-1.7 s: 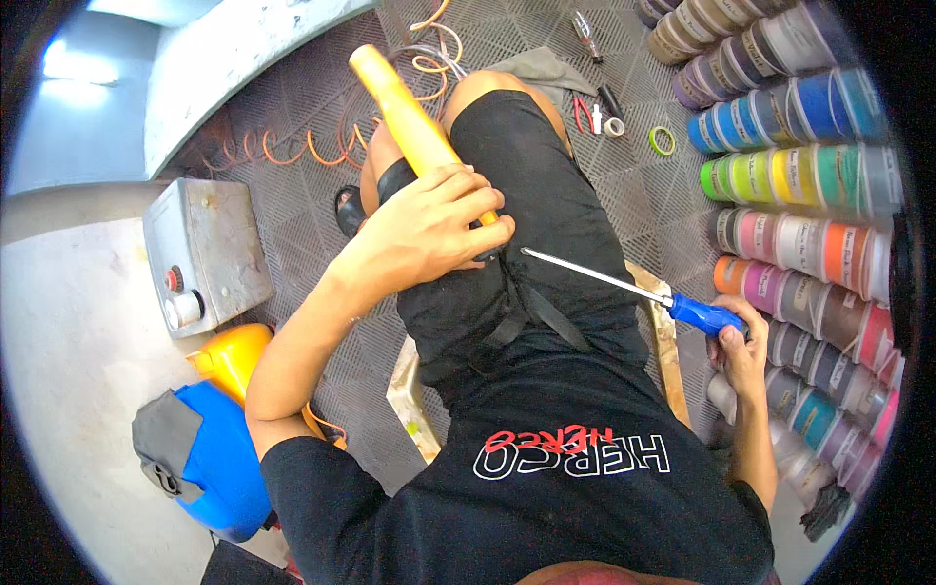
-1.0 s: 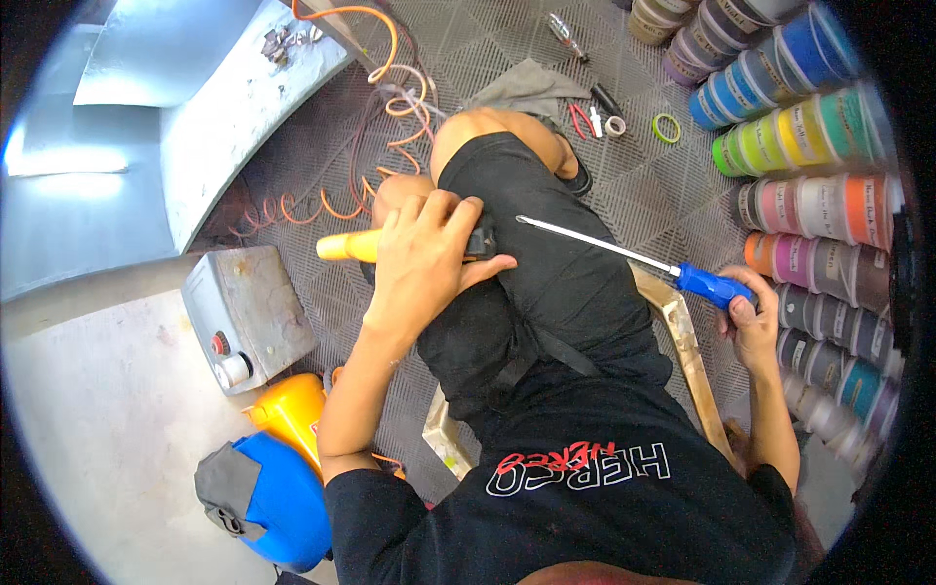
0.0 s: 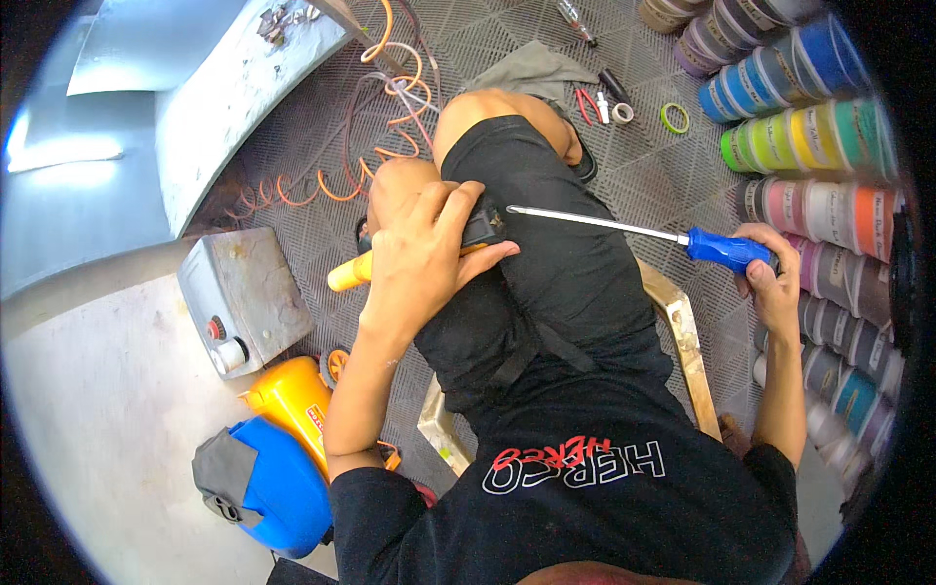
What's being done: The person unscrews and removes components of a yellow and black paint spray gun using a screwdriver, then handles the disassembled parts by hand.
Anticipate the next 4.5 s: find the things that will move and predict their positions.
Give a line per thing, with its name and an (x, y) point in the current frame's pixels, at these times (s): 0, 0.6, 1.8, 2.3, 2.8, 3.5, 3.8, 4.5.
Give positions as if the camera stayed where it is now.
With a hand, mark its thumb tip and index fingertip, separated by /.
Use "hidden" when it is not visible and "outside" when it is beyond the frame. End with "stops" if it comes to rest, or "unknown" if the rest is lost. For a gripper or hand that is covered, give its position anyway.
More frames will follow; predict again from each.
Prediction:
long screwdriver with blue handle: (668, 235) (666, 227) (669, 219) (671, 199) (672, 209) (680, 228) (680, 222) (676, 187)
right hand: (753, 264)/(737, 238) (752, 244)/(735, 219) (755, 242)/(744, 197) (766, 186)/(753, 182) (769, 224)/(765, 181) (782, 207)/(757, 221) (752, 266)/(770, 207) (762, 219)/(759, 162)

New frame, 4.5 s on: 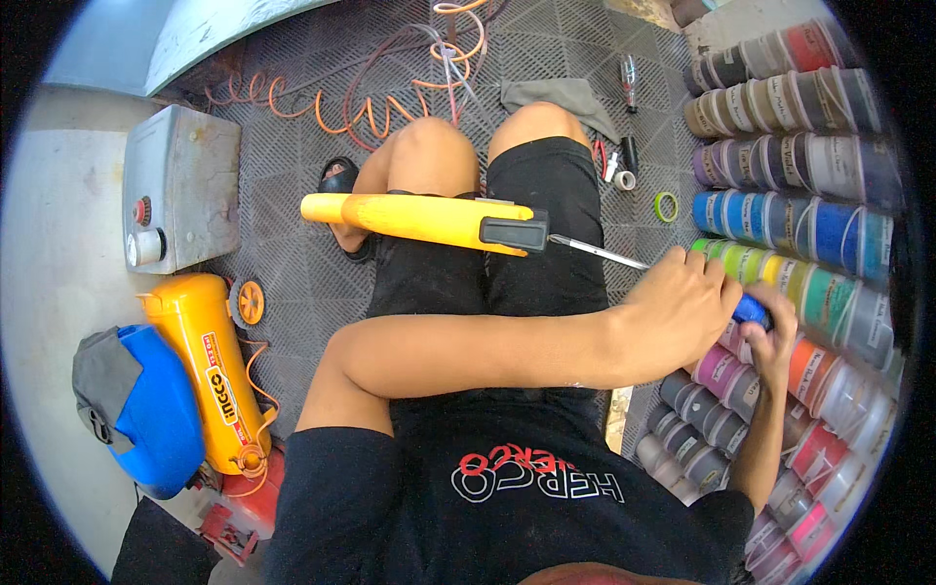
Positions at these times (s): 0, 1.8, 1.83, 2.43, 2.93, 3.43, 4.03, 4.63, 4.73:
long screwdriver with blue handle: (682, 279) (651, 350) (646, 353) (660, 325) (656, 321) (663, 330) (657, 318) stops
left hand: (704, 317)/(708, 288) (508, 298)/(530, 206) (503, 307)/(526, 227) (508, 281)/(513, 214) (498, 280)/(509, 216) (497, 280)/(510, 212) (503, 280)/(513, 214) (497, 286)/(512, 209) (497, 286)/(512, 209)
right hand: (737, 335)/(749, 290) (698, 386)/(724, 339) (697, 386)/(723, 340) (698, 370)/(720, 329) (701, 365)/(718, 317) (730, 353)/(738, 331) (712, 356)/(723, 320) stops

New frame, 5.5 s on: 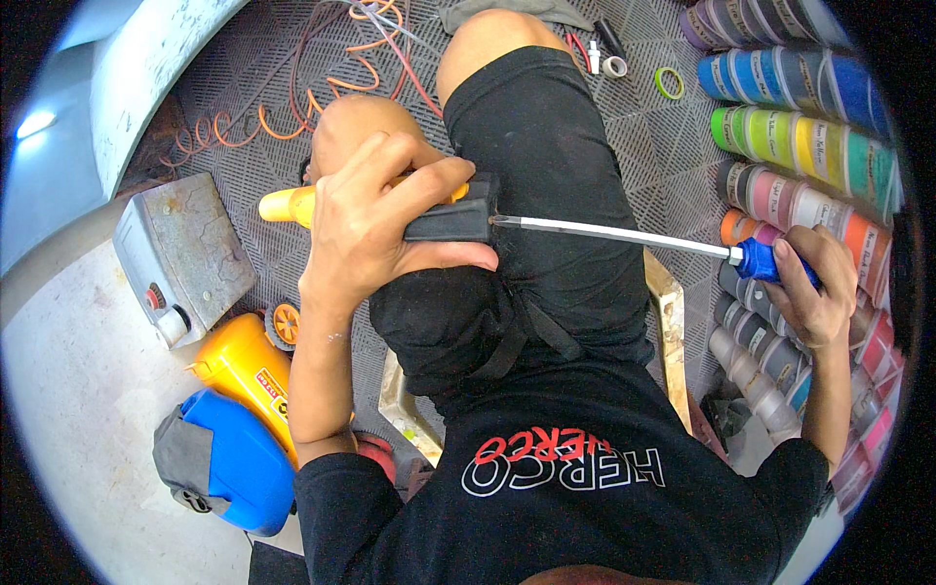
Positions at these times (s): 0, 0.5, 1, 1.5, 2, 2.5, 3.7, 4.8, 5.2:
yellow and black paint spray gun: (383, 206) (379, 207) (369, 211) stops
long screwdriver with blue handle: (690, 246) (686, 255) (681, 261) (686, 242) (695, 223) (698, 240) (694, 229) (696, 220) (688, 233)
left hand: (478, 264)/(459, 168) (489, 252)/(465, 182) (483, 248)/(453, 175) (482, 256)/(454, 170) (485, 244)/(449, 172) (481, 247)/(450, 164) (484, 239)/(444, 180) (479, 236)/(433, 186) (480, 235)/(440, 174)
right hand: (769, 273)/(772, 236) (741, 319)/(755, 256) (737, 342)/(739, 289) (749, 287)/(760, 240) (757, 270)/(774, 209) (761, 304)/(769, 252) (764, 279)/(768, 236) (764, 270)/(773, 211) (754, 297)/(759, 263)

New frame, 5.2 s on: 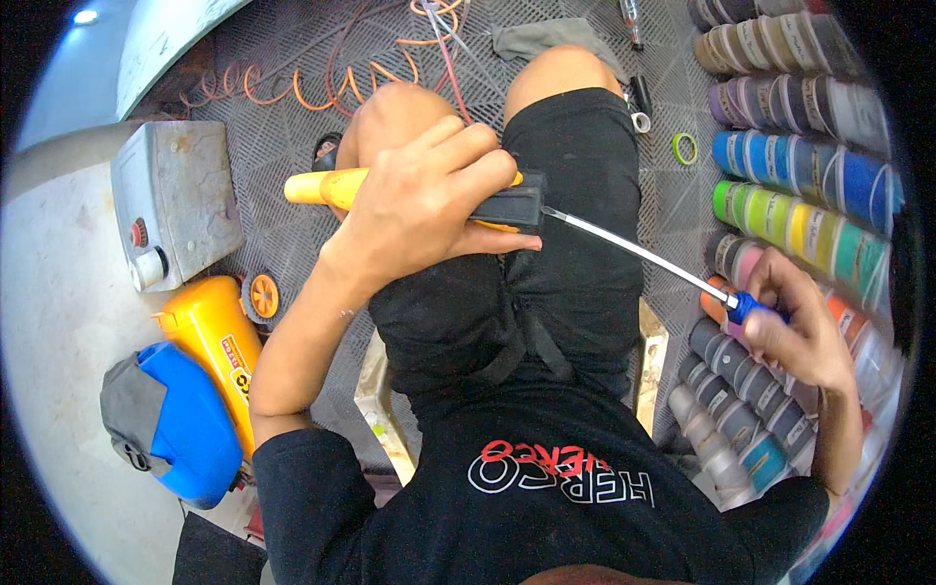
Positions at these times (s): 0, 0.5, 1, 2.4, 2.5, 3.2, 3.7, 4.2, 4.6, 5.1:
long screwdriver with blue handle: (695, 279) (705, 271) (714, 259) (712, 238) (716, 242) (715, 246) (707, 258) (704, 278) (713, 245) (710, 250)
left hand: (517, 242)/(503, 176) (518, 247)/(504, 180) (522, 252)/(504, 188) (519, 244)/(516, 174) (517, 245)/(515, 177) (522, 238)/(517, 173) (514, 249)/(514, 181) (517, 250)/(520, 186) (519, 240)/(510, 172) (517, 232)/(505, 163)
right hand: (743, 340)/(750, 314) (756, 316)/(776, 260) (766, 313)/(778, 255) (760, 292)/(769, 234) (763, 278)/(773, 220) (761, 280)/(772, 226) (748, 319)/(756, 262) (748, 321)/(744, 304) (757, 286)/(771, 227) (751, 310)/(768, 264)

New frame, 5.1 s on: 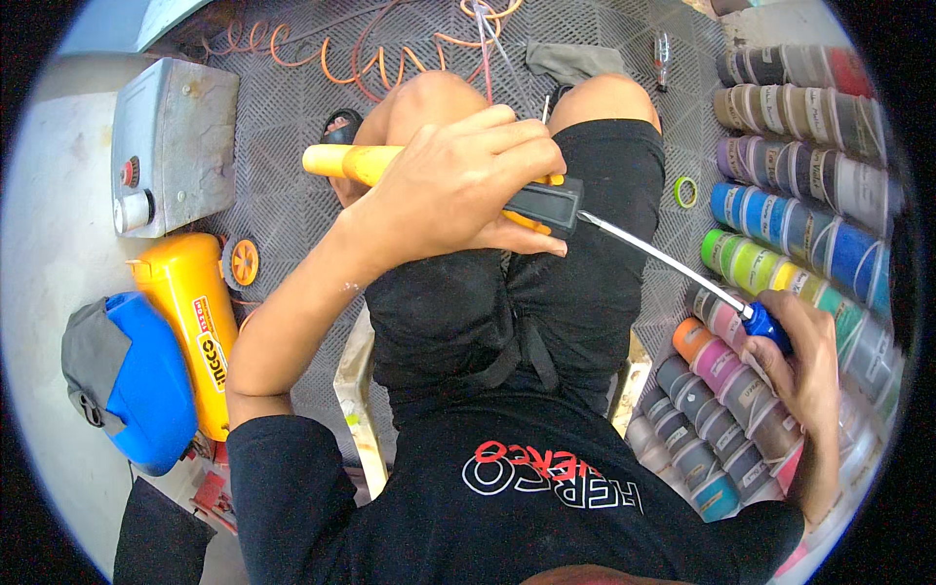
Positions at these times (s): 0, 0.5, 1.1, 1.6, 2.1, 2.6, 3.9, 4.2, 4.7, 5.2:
yellow and black paint spray gun: (443, 180) (446, 178) (441, 182) (447, 181) (446, 189) (381, 101) (261, 294) (291, 273) (283, 251) (285, 238)
long screwdriver with blue handle: (712, 288) (712, 291) (725, 267) (715, 284) (716, 283) (791, 198) (691, 280) (640, 241) (553, 109) (534, 95)
left hand: (544, 241)/(550, 172) (550, 246)/(555, 177) (545, 244)/(549, 172) (538, 253)/(549, 176) (520, 244)/(537, 178) (458, 87)/(429, 8) (232, 352)/(235, 147) (247, 255)/(279, 145) (252, 211)/(294, 145) (255, 210)/(297, 148)
right hand: (743, 347)/(763, 308) (741, 339)/(761, 307) (755, 306)/(780, 246) (743, 330)/(767, 272) (750, 329)/(768, 279) (790, 254)/(771, 226) (756, 331)/(804, 275) (750, 280)/(772, 209) (697, 98)/(646, 15) (668, 59)/outside

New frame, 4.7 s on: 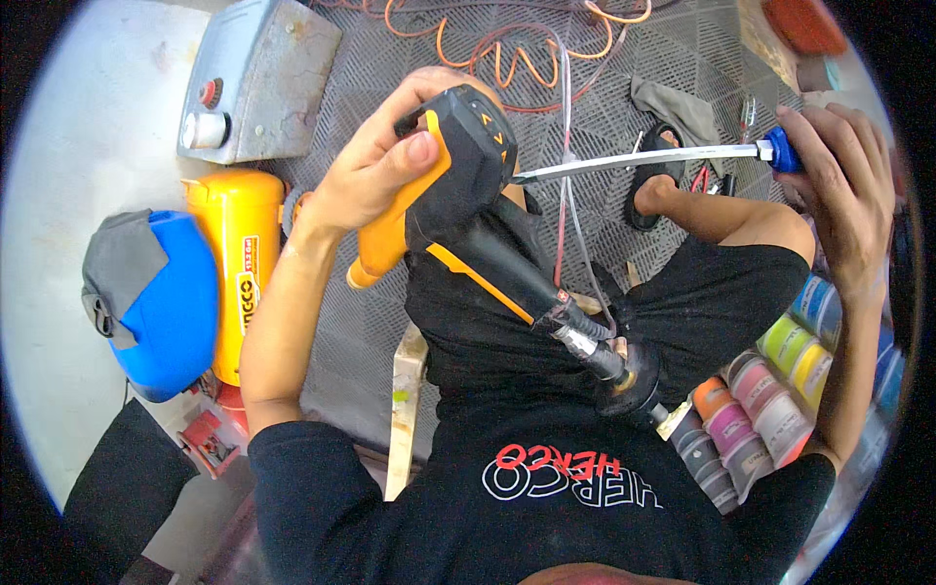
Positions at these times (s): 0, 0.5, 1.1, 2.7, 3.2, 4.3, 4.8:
yellow and black paint spray gun: (436, 197) (441, 185) (453, 187) (446, 229) (449, 235) (471, 226) (460, 233)
long screwdriver with blue handle: (702, 152) (684, 134) (690, 109) (721, 137) (724, 120) (600, 61) (587, 68)
left hand: (429, 143)/(470, 99) (430, 143)/(468, 103) (442, 145)/(468, 113) (506, 217)/(503, 131) (499, 192)/(506, 121) (517, 208)/(515, 133) (515, 215)/(505, 141)
right hand: (804, 178)/(792, 107) (788, 140)/(757, 74) (779, 171)/(760, 97) (768, 148)/(744, 70) (745, 131)/(725, 65) (568, 203)/(600, 151) (540, 210)/(575, 162)

